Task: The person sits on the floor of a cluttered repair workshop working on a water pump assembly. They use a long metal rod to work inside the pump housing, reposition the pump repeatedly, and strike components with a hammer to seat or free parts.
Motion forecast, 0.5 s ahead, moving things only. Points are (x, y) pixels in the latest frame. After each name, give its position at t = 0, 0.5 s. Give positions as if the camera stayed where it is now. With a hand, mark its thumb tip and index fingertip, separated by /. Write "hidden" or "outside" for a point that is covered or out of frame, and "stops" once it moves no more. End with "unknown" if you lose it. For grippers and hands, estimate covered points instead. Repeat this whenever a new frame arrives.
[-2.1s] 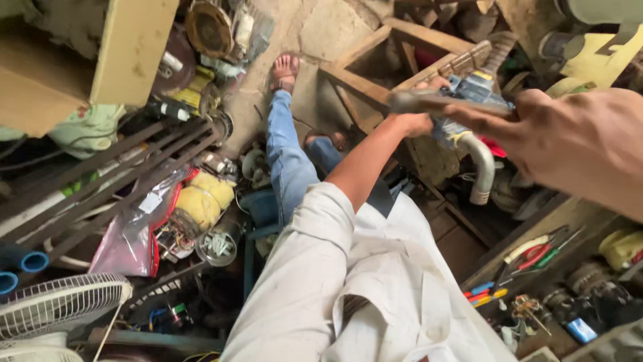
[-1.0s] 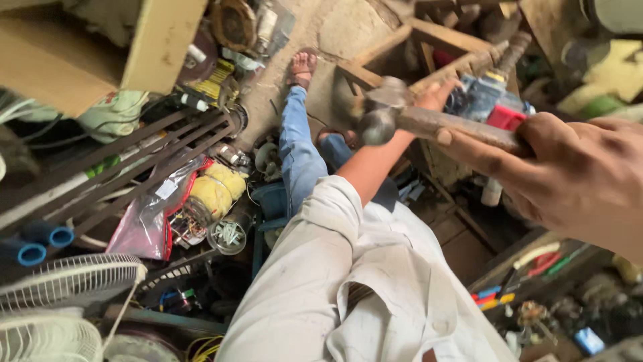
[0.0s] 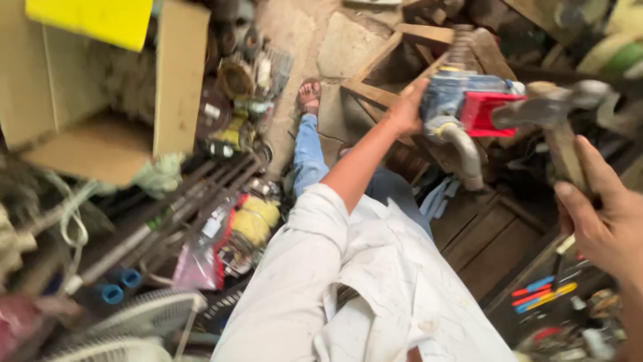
ball-peen hammer with wooden handle: (561, 136) (510, 237)
blue water pump with red terminal box: (464, 104) (413, 103)
left hand: (435, 117)/(435, 70) (373, 120)/(382, 105)
right hand: (558, 188)/(570, 140) (492, 269)/(517, 249)

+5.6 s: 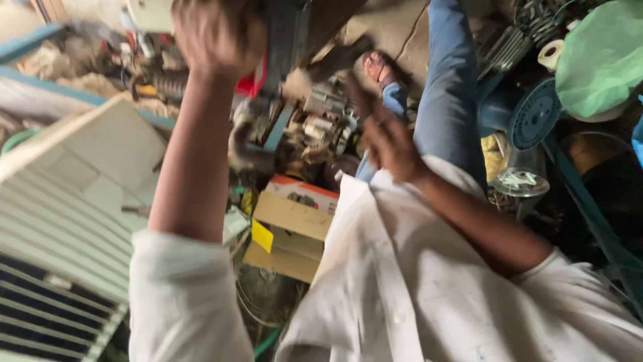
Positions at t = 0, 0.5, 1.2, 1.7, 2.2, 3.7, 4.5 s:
ball-peen hammer with wooden handle: (358, 93) (348, 49) outside outside (197, 84) (207, 53) (232, 106)
blue water pump with red terminal box: hidden (269, 36) (274, 11) outside outside outside outside
right hand: (371, 123)/(365, 111) (379, 93)/(380, 46) (362, 22)/outside outside (192, 61)/(183, 95) (191, 39)/(200, 51) (200, 81)/(201, 121)

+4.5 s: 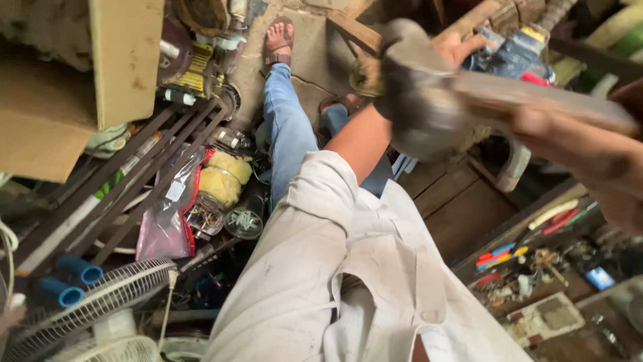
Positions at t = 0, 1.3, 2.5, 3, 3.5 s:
ball-peen hammer with wooden handle: (482, 99) (546, 99) hidden hidden (390, 155)
blue water pump with red terminal box: (512, 62) (439, 74) (454, 66) (440, 63) (433, 62)
left hand: (477, 87)/(498, 42) (395, 80)/(411, 49) (460, 94)/(489, 67) (449, 77)/(502, 56) (443, 61)/(461, 69)
right hand: (553, 147)/(522, 105) (527, 104)/(550, 95) unknown

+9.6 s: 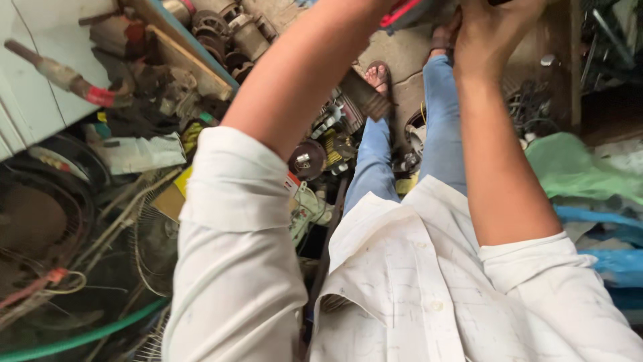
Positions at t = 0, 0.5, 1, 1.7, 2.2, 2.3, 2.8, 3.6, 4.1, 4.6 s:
ball-peen hammer with wooden handle: hidden outside outside (274, 4) (200, 51) (293, 18) (268, 15) outside outside outside
blue water pump with red terminal box: (397, 12) outside outside outside outside outside outside outside outside outside
right hand: outside/(468, 11) outside outside outside (239, 48)/(205, 76) outside/(281, 15) outside/(275, 38) outside outside/(287, 21) outside

